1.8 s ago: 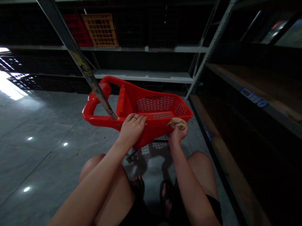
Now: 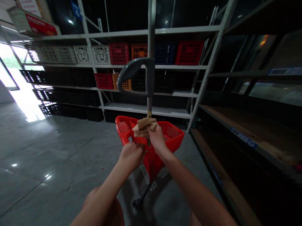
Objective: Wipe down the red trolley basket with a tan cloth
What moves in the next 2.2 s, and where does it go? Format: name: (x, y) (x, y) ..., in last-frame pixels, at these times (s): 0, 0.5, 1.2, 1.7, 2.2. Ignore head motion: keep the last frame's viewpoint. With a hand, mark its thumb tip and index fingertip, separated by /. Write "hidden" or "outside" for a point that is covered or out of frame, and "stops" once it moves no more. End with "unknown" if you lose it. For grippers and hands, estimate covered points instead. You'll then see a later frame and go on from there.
red shopping trolley: (153, 143) (149, 140) (157, 138) (162, 135) (162, 135)
tan cloth: (144, 126) (158, 132) (169, 139) (170, 142) (174, 134)
left hand: (144, 150)/(141, 151) (161, 145)/(158, 147) (160, 146)/(151, 147) (157, 146)/(150, 149) (156, 146)/(150, 148)
right hand: (145, 123)/(145, 125) (158, 129)/(157, 125) (171, 144)/(170, 140) (169, 151)/(169, 143) (171, 137)/(172, 137)

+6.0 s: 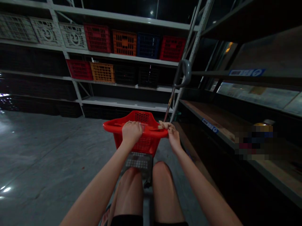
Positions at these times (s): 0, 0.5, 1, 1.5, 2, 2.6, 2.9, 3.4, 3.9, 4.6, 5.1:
red shopping trolley: (138, 132) (139, 131) (139, 132) (144, 137) (147, 135) (150, 134) (151, 134) (150, 134) (147, 138) (145, 145) (144, 144)
tan cloth: (165, 126) (171, 98) (163, 125) (165, 131) (138, 133) (173, 122) (165, 134) (177, 131) (167, 148) (170, 149) (166, 129)
left hand: (139, 124)/(138, 127) (142, 125)/(141, 127) (148, 125)/(145, 127) (128, 128)/(125, 133) (132, 129)/(129, 133) (153, 132)/(150, 133) (159, 136)/(159, 129) (153, 133)/(154, 136) (157, 141)/(156, 144) (165, 148)/(162, 151) (166, 147)/(162, 154)
right hand: (168, 126)/(165, 128) (170, 91)/(169, 94) (162, 129)/(160, 129) (166, 138)/(162, 130) (139, 134)/(136, 131) (173, 126)/(170, 123) (165, 141)/(161, 132) (179, 136)/(174, 132) (172, 154)/(167, 144) (175, 151)/(169, 149) (169, 127)/(167, 128)

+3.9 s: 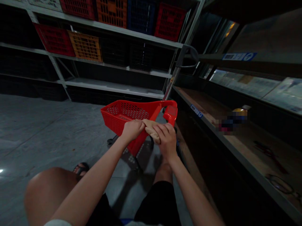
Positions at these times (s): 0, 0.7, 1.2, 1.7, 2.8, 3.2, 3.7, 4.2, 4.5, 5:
red shopping trolley: (133, 121) (131, 127) (130, 126) (131, 126) (129, 126) (129, 130) (132, 129) (130, 131) (134, 131) (135, 129)
tan cloth: (151, 129) (154, 130) (153, 113) (154, 110) (151, 104) (170, 123) (146, 160) (160, 133) (150, 150) (149, 139)
left hand: (143, 123)/(142, 126) (150, 130)/(147, 133) (151, 129)/(147, 136) (151, 128)/(147, 134) (153, 130)/(150, 136) (154, 133)/(151, 135) (146, 134)/(140, 136) (148, 136)/(142, 137) (148, 137)/(147, 136) (123, 140)/(123, 138)
right hand: (155, 134)/(151, 125) (158, 132)/(153, 130) (157, 111)/(155, 112) (158, 110)/(155, 109) (155, 109)/(155, 110) (175, 127)/(172, 122) (150, 163)/(148, 157) (158, 142)/(160, 134) (152, 155)/(152, 148) (145, 145)/(146, 136)

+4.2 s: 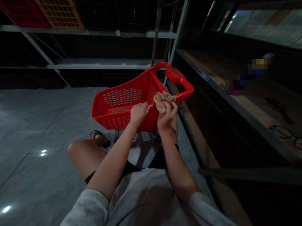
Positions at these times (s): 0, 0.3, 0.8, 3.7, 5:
red shopping trolley: (133, 104) (137, 103) stops
tan cloth: (163, 101) (155, 120) (153, 108) (160, 115) hidden
left hand: (151, 106)/(146, 108) (152, 106)/(150, 106) (128, 113)/(128, 111) (135, 113)/(133, 112) (137, 110)/(135, 110)
right hand: (162, 110)/(164, 103) (157, 123)/(157, 118) (150, 114)/(149, 106) (160, 113)/(162, 111) unknown

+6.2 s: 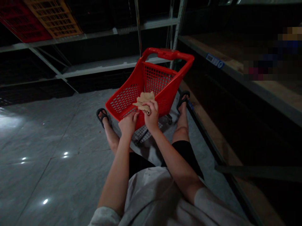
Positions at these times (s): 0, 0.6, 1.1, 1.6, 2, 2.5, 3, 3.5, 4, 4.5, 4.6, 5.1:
red shopping trolley: (145, 94) (144, 93) (143, 91) (144, 90) (143, 90) (138, 91) (137, 92) (133, 91) (129, 92) (129, 92) (129, 93) (123, 95)
tan cloth: (145, 102) (153, 129) (149, 103) (155, 110) (159, 115) (156, 112) (155, 130) (154, 115) (141, 125) (153, 124) (155, 126) (148, 115)
left hand: (137, 113)/(135, 114) (142, 124)/(141, 123) (144, 122)/(143, 121) (143, 121)/(141, 120) (152, 120)/(150, 118) (137, 120)/(134, 121) (149, 120)/(145, 120) (144, 122)/(145, 117) (133, 123)/(135, 120) (147, 120)/(146, 118) (149, 120)/(149, 115) (137, 114)/(136, 118)
right hand: (145, 111)/(142, 106) (152, 130)/(152, 129) (151, 111)/(152, 107) unknown

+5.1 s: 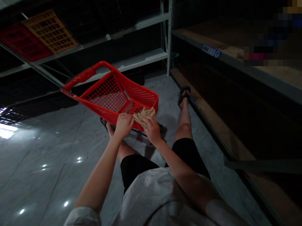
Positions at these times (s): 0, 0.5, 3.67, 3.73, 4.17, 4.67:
red shopping trolley: (118, 99) (111, 102) (113, 101) (113, 102) (117, 106) (118, 108)
tan cloth: (144, 117) (151, 93) (154, 107) (154, 108) (158, 112) hidden
left hand: (134, 117)/(133, 121) (141, 118)/(138, 119) (138, 116)/(132, 118) (139, 118)/(133, 119) (141, 125)/(136, 127) (140, 128)/(137, 130)
right hand: (144, 123)/(140, 119) (155, 98)/(151, 96) (153, 105)/(154, 105) unknown

